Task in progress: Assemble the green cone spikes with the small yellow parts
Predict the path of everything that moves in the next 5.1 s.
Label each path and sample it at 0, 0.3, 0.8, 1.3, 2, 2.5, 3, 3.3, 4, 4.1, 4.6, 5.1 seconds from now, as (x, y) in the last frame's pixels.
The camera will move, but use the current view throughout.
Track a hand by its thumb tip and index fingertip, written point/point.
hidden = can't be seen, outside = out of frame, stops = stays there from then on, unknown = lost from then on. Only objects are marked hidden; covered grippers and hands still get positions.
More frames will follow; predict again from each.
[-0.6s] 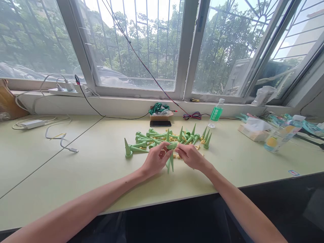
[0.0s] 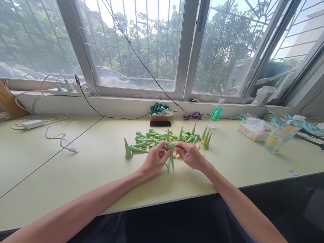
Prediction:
right hand: (177, 149)/(176, 152) (177, 149)/(175, 151) (175, 152)/(174, 148) (176, 150)/(177, 153) (176, 150)/(174, 146) (177, 150)/(178, 155) (176, 149)/(181, 157) (174, 154)/(173, 151) (175, 152)/(180, 158) (176, 150)/(181, 159) (176, 148)/(182, 161) (176, 150)/(173, 145)

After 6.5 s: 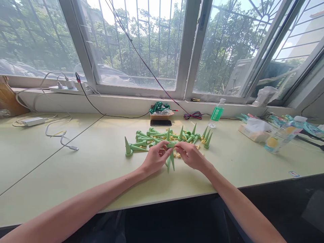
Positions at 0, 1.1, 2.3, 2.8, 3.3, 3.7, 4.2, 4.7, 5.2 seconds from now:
right hand: (177, 149)/(175, 151) (175, 152)/(174, 148) (178, 146)/(179, 152) (178, 146)/(178, 150) (178, 146)/(178, 149) (176, 152)/(175, 149) (177, 149)/(180, 155) (177, 147)/(183, 154) (176, 151)/(173, 146)

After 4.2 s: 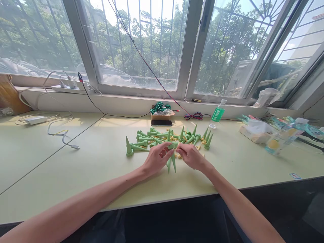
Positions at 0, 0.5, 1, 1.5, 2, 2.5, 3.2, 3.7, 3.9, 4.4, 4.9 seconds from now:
right hand: (177, 150)/(180, 155) (178, 148)/(184, 154) (176, 151)/(174, 146) (176, 151)/(173, 148) (177, 149)/(184, 158) (178, 148)/(182, 156) (176, 152)/(174, 148) (177, 150)/(181, 157) (178, 150)/(181, 157) (176, 152)/(174, 149) (178, 149)/(184, 157)

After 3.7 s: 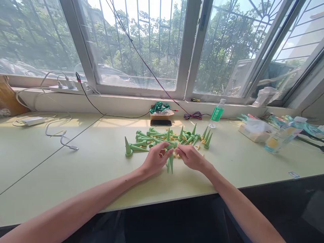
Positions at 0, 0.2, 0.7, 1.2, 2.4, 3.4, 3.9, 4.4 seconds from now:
right hand: (177, 150)/(181, 157) (177, 149)/(181, 157) (175, 152)/(173, 149) (177, 149)/(184, 157) (176, 150)/(176, 154) (176, 152)/(173, 149) (178, 150)/(185, 156) (176, 151)/(174, 146)

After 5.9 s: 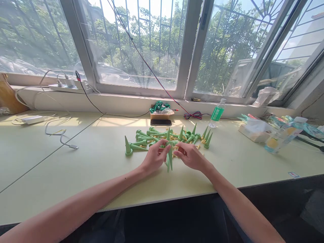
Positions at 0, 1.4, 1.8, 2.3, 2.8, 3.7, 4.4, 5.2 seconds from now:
right hand: (175, 152)/(177, 153) (177, 147)/(176, 148) (176, 151)/(173, 148) (177, 149)/(180, 157) (177, 148)/(179, 155) (178, 147)/(184, 156) (175, 151)/(173, 146) (177, 148)/(181, 157)

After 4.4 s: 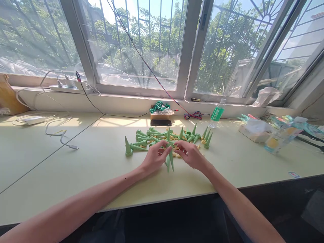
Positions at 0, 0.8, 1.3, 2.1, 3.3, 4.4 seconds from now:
right hand: (176, 151)/(173, 147) (177, 149)/(181, 157) (176, 148)/(178, 154) (178, 148)/(184, 156) (176, 149)/(177, 155) (175, 151)/(175, 153)

